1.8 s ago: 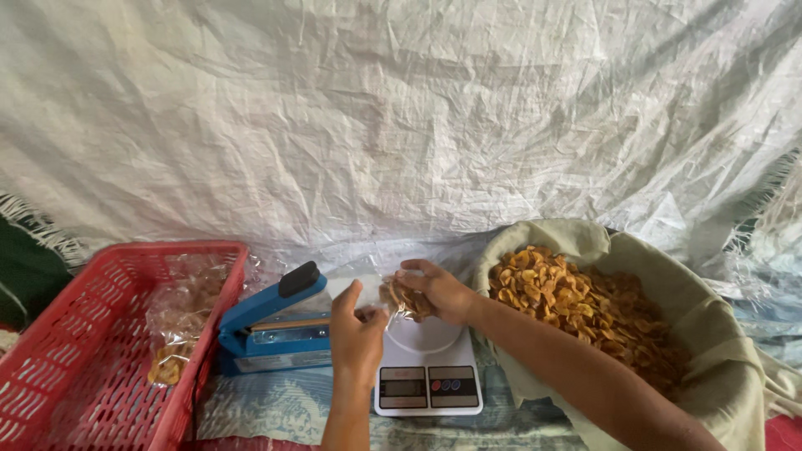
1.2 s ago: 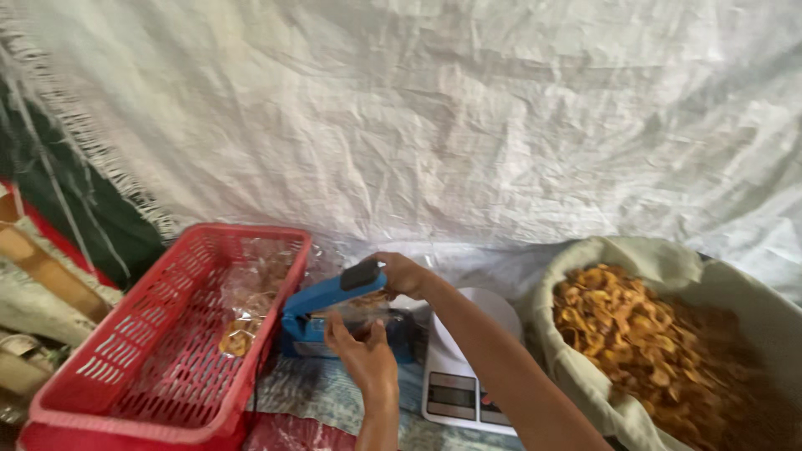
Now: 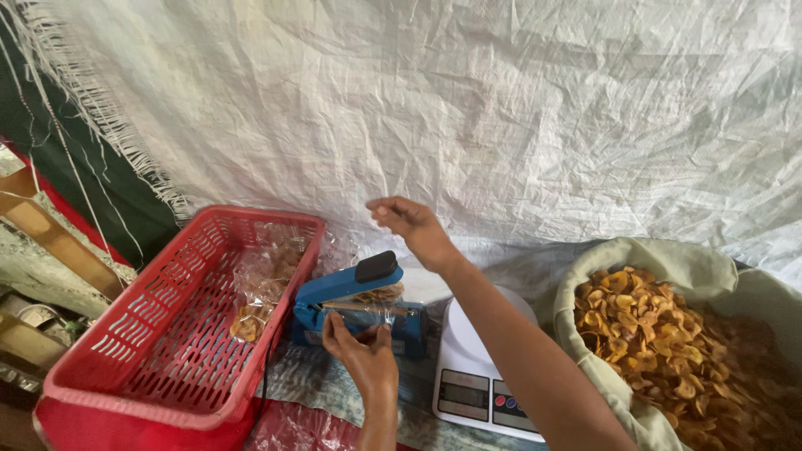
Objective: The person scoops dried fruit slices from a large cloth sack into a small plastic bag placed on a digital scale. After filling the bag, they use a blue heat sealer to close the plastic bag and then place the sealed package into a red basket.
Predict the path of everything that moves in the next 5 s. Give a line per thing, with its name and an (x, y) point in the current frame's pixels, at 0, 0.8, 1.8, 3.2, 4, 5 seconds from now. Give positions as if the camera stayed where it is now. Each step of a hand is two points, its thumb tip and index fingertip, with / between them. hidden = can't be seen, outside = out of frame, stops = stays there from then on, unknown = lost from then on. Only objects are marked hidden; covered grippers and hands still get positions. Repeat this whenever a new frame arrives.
small clear bag of dried fruit slices: (375, 298) (373, 299) (374, 300) (361, 317) stops
right hand: (379, 212)/(368, 208) (406, 287)/(383, 265) (384, 272)/(378, 269) (363, 303)/(345, 293) (370, 305)/(351, 295) (370, 304)/(351, 294)

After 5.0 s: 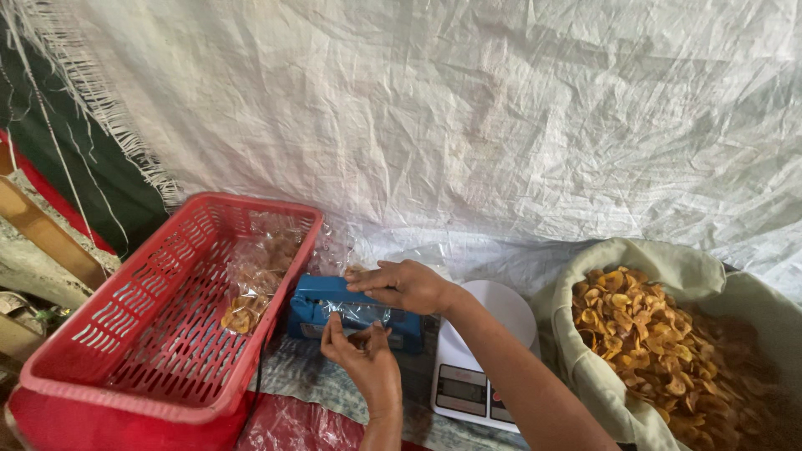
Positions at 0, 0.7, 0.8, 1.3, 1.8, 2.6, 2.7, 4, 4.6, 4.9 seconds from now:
small clear bag of dried fruit slices: (358, 309) (356, 310) (356, 310) (357, 310) (357, 310) (370, 294) (368, 295) (477, 255) (472, 265) (472, 267)
left hand: (379, 324)/(336, 310) (378, 324)/(334, 311) (377, 323)/(335, 311) (378, 323)/(334, 310) (377, 323)/(334, 311) (377, 323)/(334, 310) (377, 325)/(334, 311) (469, 259)/(468, 245) (465, 259)/(473, 250) (466, 258)/(474, 252)
right hand: (369, 299)/(350, 288) (368, 301)/(348, 289) (369, 299)/(349, 289) (368, 299)/(350, 289) (368, 299)/(348, 288) (382, 261)/(374, 258) (387, 280)/(379, 275) (498, 255)/(490, 235) (491, 259)/(482, 245) (484, 257)/(478, 253)

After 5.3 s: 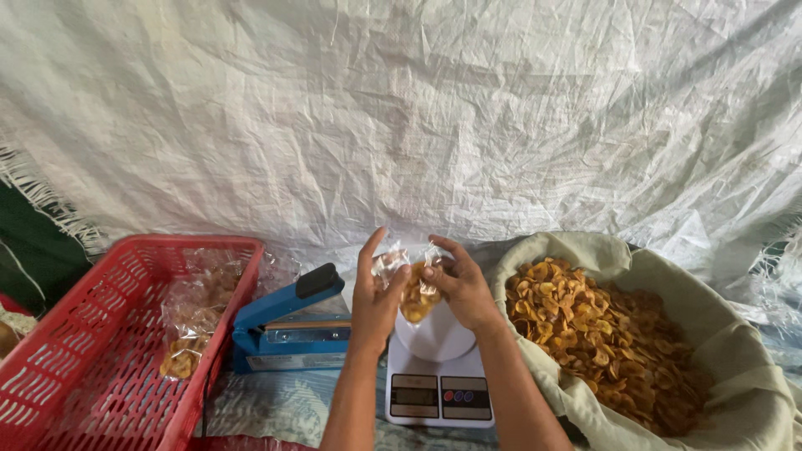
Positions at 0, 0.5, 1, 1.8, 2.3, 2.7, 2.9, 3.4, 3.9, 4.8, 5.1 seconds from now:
small clear bag of dried fruit slices: (415, 287) (410, 305) (341, 304) (312, 314) (314, 315) (310, 314) (309, 313) (309, 315) (308, 316) (304, 331) (304, 332)
left hand: (405, 268)/(386, 235) (387, 300)/(386, 268) (336, 331)/(317, 310) (321, 332)/(283, 324) (319, 333)/(281, 326) (319, 335)/(282, 327) (321, 334)/(281, 325) (322, 335)/(280, 329) (323, 334)/(286, 322) (324, 338)/(280, 329) (323, 337)/(281, 329)
right hand: (427, 266)/(432, 239) (414, 282)/(401, 283) (340, 281)/(331, 273) (311, 287)/(300, 275) (313, 284)/(303, 278) (310, 242)/(305, 238) (275, 237)/(267, 230) (344, 241)/(340, 236) (284, 255)/(279, 247) (297, 306)/(283, 297) (305, 309)/(288, 298)

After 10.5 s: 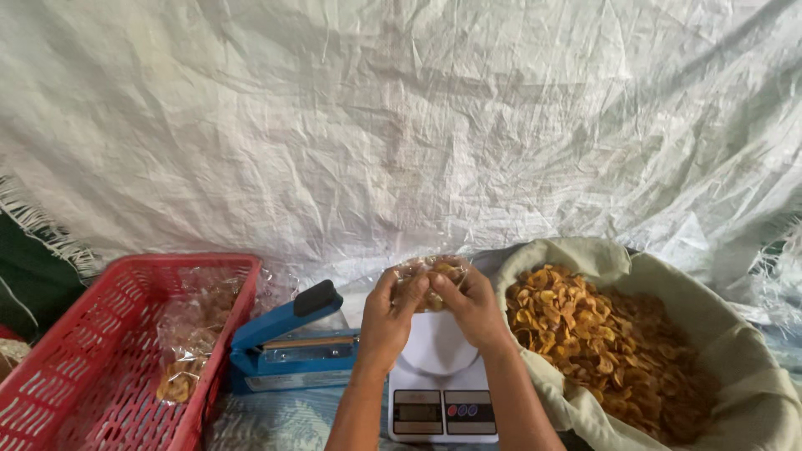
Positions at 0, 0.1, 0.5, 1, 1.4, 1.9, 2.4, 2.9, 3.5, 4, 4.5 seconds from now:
small clear bag of dried fruit slices: (430, 283) (427, 283) (423, 289) (421, 290) (419, 288) (284, 252) (177, 367) (163, 376) (169, 372) stops
left hand: (422, 280)/(423, 269) (419, 276)/(422, 270) (411, 281)/(411, 279) (407, 280)/(406, 280) (405, 276)/(406, 273) (266, 308)/(246, 296) (306, 340)/(310, 338) (297, 333)/(301, 337) (375, 295)/(380, 287) (371, 302)/(373, 301) (377, 294)/(376, 277)
right hand: (432, 281)/(429, 267) (431, 277)/(427, 267) (424, 281)/(422, 277) (419, 282)/(416, 278) (419, 278)/(412, 274) (318, 231)/(320, 228) (177, 356)/(195, 336) (178, 349)/(179, 338) (387, 309)/(382, 292) (392, 317)/(384, 310) (384, 321)/(385, 311)

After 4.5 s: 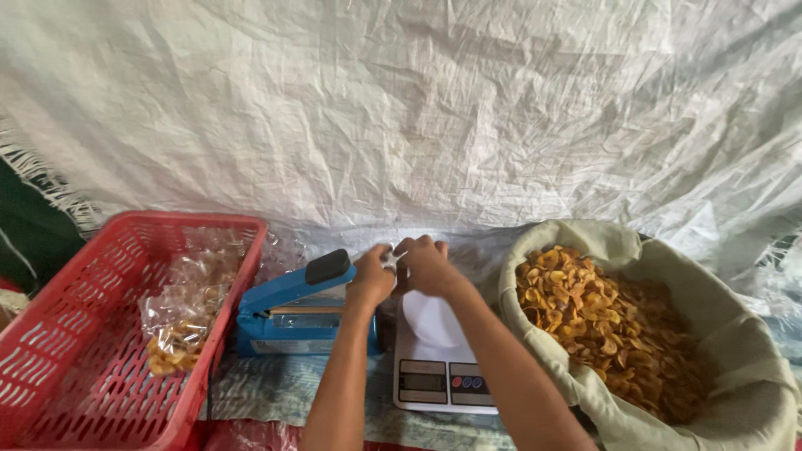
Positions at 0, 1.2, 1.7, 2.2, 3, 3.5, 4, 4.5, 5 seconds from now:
empty clear plastic bag: (391, 259) (451, 264) (464, 259) (472, 263) (482, 278) (483, 279) (478, 278) (483, 286) (490, 293)
handful of dried fruit slices: hidden hidden hidden hidden hidden hidden (594, 281) (558, 236) (498, 285)
left hand: (391, 268)/(389, 250) (461, 243)/(447, 262) (441, 270)/(444, 261) (465, 269)/(467, 246) (494, 288)/(491, 267) (494, 291)/(494, 270) (489, 290)/(488, 267) (498, 299)/(497, 275) (500, 301)/(507, 278)
right hand: (398, 295)/(400, 285) (451, 272)/(457, 247) (481, 265)/(480, 247) (491, 265)/(475, 249) (573, 244)/(574, 234) (583, 272)/(579, 271) (588, 287)/(583, 272) (554, 245)/(550, 238) (511, 276)/(486, 282)

